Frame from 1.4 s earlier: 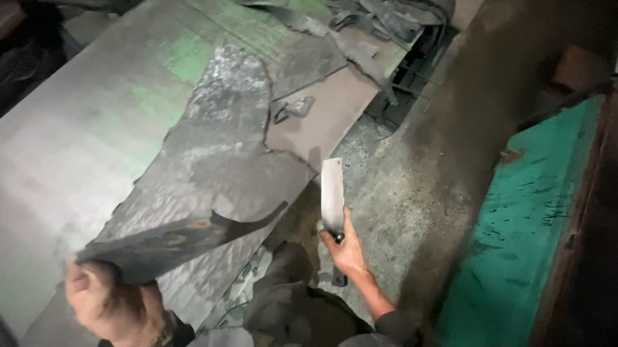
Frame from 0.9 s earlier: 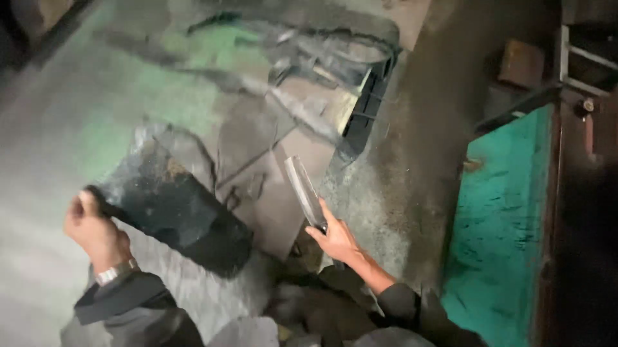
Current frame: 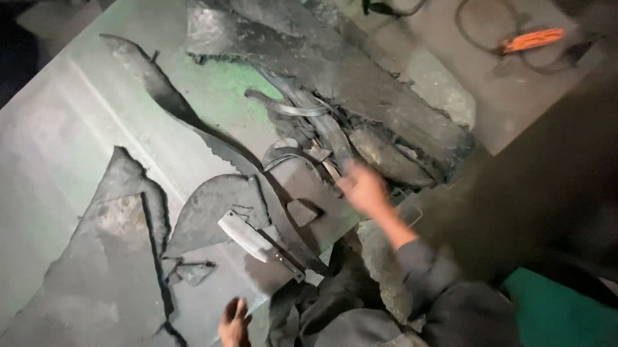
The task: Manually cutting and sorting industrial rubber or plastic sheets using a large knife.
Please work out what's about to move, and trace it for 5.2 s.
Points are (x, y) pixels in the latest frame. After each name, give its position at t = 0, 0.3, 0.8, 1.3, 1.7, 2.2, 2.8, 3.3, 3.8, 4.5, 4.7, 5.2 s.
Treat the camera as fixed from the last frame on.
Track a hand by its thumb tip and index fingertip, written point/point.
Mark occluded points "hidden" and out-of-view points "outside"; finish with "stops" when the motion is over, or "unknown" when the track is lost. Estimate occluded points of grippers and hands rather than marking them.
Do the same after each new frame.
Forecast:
long ragged-edged rubber strip: (343, 82) (343, 82) (331, 55) (330, 56) (252, 95) (257, 131) (261, 136) (243, 127) (254, 126) (245, 130) (262, 126) (211, 69)
long wide dark rubber sheet: (352, 50) (352, 50) (352, 50) (352, 50) (352, 50) (352, 50) (352, 50) (352, 50) (329, 52) (298, 44) (255, 65) (214, 152)
left hand: (238, 303)/(236, 301) (255, 282)/(249, 280) (273, 231)/(270, 231) (267, 225)/(266, 224) (252, 210)/(267, 206) (259, 230)/(279, 220) (276, 227)/(284, 224) (263, 225)/(273, 214) (271, 235)/(267, 233) (267, 221)/(271, 221) (281, 211)/(288, 206) (285, 222)/(292, 219)
right hand: (341, 184)/(349, 166) (429, 156)/(456, 126) (415, 140)/(439, 112) (389, 135)/(407, 122) (286, 198)/(299, 185) (272, 217)/(285, 205) (359, 162)/(370, 150) (411, 124)/(408, 134) (425, 126)/(414, 132) (413, 134)/(418, 130) (378, 153)/(391, 147) (213, 276)/(214, 250)

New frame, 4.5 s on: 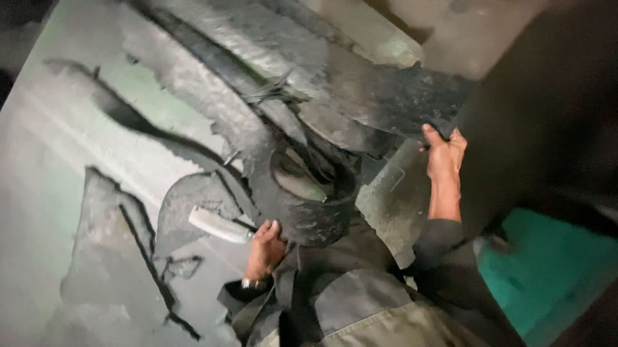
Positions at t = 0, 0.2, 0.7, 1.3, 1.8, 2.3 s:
long ragged-edged rubber strip: (245, 133) (268, 128) (217, 60) (223, 87) (87, 185) (87, 152)
long wide dark rubber sheet: (338, 69) (309, 110) (231, 162) (164, 228) (42, 341) (81, 216)
left hand: (274, 225)/(278, 225) (289, 216)/(297, 210) (293, 226)/(301, 222) (294, 237)/(293, 229) (234, 238)/(265, 226) (238, 178)/(273, 171)
right hand: (426, 129)/(432, 124) (393, 153)/(406, 147) (231, 311)/(230, 286) (264, 275)/(249, 258) (282, 214)/(260, 206) (277, 177)/(253, 178)

